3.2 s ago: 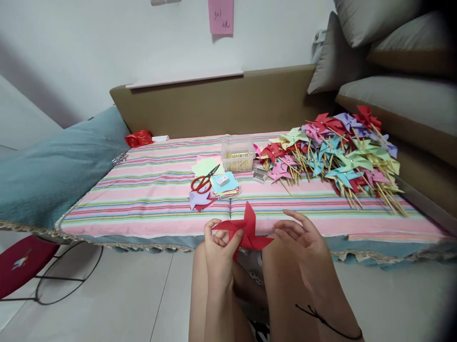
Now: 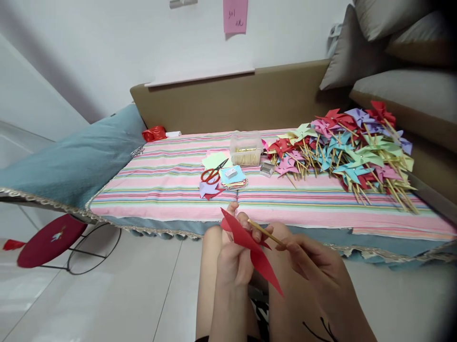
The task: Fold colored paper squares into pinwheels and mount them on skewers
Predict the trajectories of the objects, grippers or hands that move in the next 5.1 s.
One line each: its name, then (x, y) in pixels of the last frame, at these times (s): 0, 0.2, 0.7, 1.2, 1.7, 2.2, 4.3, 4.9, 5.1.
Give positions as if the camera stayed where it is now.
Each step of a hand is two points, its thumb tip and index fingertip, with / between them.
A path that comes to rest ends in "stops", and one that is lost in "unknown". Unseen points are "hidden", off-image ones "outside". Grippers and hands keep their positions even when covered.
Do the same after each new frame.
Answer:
red paper pinwheel: (250, 247) (253, 245) (260, 245) (255, 237) (251, 239) (252, 241) (261, 219) stops
left hand: (251, 234)/(233, 202) (255, 233)/(238, 207) (258, 231)/(241, 204) (255, 229)/(238, 204) (252, 230)/(237, 205) (253, 230)/(236, 205) (254, 222)/(234, 203) stops
right hand: (289, 244)/(279, 255) (287, 249)/(279, 259) (280, 253)/(267, 251) (281, 249)/(266, 239) (280, 251)/(264, 242) (282, 252)/(264, 236) (289, 240)/(279, 231) stops

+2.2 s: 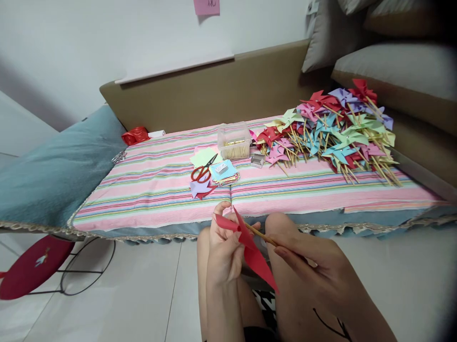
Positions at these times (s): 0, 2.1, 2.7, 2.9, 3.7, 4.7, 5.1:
red paper pinwheel: (247, 242) (253, 217) (252, 219) (252, 217) (256, 211) stops
wooden skewer: (276, 244) (276, 230) (274, 233) (275, 232) (278, 231) stops
left hand: (246, 231)/(227, 206) (247, 222)/(225, 203) (246, 224)/(222, 203) (246, 223)/(222, 203) (241, 221)/(246, 213) (241, 225)/(249, 219) (243, 223)/(248, 219)
right hand: (279, 251)/(259, 236) (285, 236)/(274, 228) (283, 238)/(271, 229) (282, 237)/(270, 228) (282, 236)/(271, 228) (286, 241)/(275, 231) (286, 240)/(275, 228)

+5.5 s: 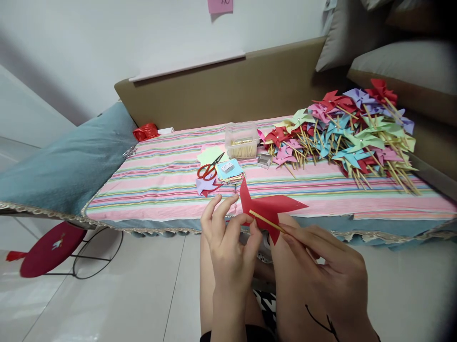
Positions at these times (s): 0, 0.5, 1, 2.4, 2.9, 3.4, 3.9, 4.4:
red paper pinwheel: (262, 209) (263, 210) (266, 207) (261, 213) (260, 212) (262, 206) (272, 199) (273, 197)
wooden skewer: (282, 231) (279, 231) (282, 230) (278, 234) (276, 234) (282, 230) (293, 220) (291, 217)
left hand: (250, 223)/(255, 224) (252, 221)/(256, 223) (250, 219)/(255, 217) (248, 219)/(246, 224) (245, 218)/(255, 224) (237, 216)/(243, 219) (171, 218)/(178, 228) (254, 218)/(257, 204)
right hand: (288, 239)/(279, 228) (284, 238)/(277, 227) (284, 236)/(278, 224) (285, 245)/(279, 231) (281, 243)/(275, 229) (285, 238)/(279, 223) (297, 225)/(292, 217) (293, 226)/(291, 216)

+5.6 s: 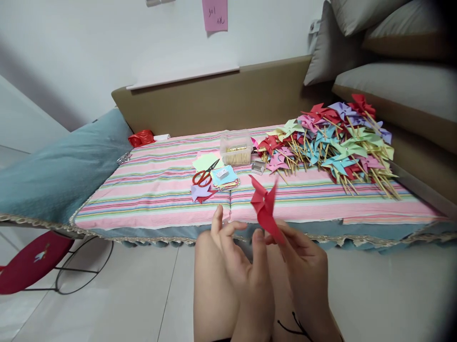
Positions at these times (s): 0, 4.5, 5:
red paper pinwheel: (265, 205) (330, 112) (330, 112)
left hand: (253, 230)/(250, 222) (230, 258)/(233, 239) unknown

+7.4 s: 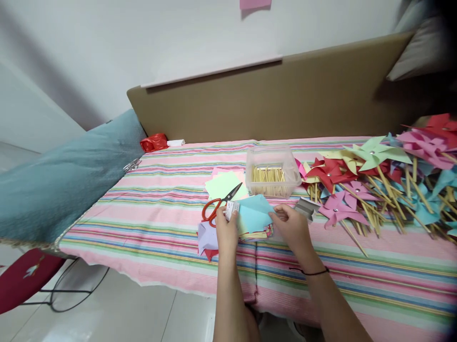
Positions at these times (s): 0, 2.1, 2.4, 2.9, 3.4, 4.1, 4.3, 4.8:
light blue paper square: (253, 214) hidden hidden hidden hidden (374, 286) (363, 286) (377, 299)
small white box: (231, 210) (248, 205) stops

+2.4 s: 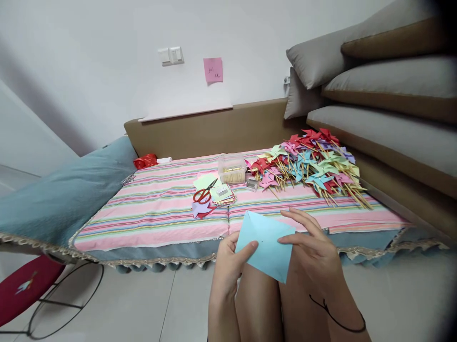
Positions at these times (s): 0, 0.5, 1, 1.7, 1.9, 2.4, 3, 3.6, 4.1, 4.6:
light blue paper square: (264, 243) (261, 236) (255, 227) (248, 182) (245, 183) (247, 183) (250, 191) stops
left hand: (259, 240)/(258, 236) (259, 240)/(257, 232) (254, 228)/(252, 224) (245, 180)/(246, 180) (245, 181)/(244, 180) (249, 182)/(245, 181) (250, 191)/(244, 186) (246, 187)/(242, 184) (242, 179)/(246, 184) (253, 189)/(246, 185)
right hand: (290, 236)/(278, 241) (278, 235)/(281, 223) (267, 223)/(268, 219) (255, 180)/(251, 177) (252, 182)/(249, 179) (253, 182)/(249, 180) (252, 187)/(258, 177) (252, 189)/(260, 179) stops

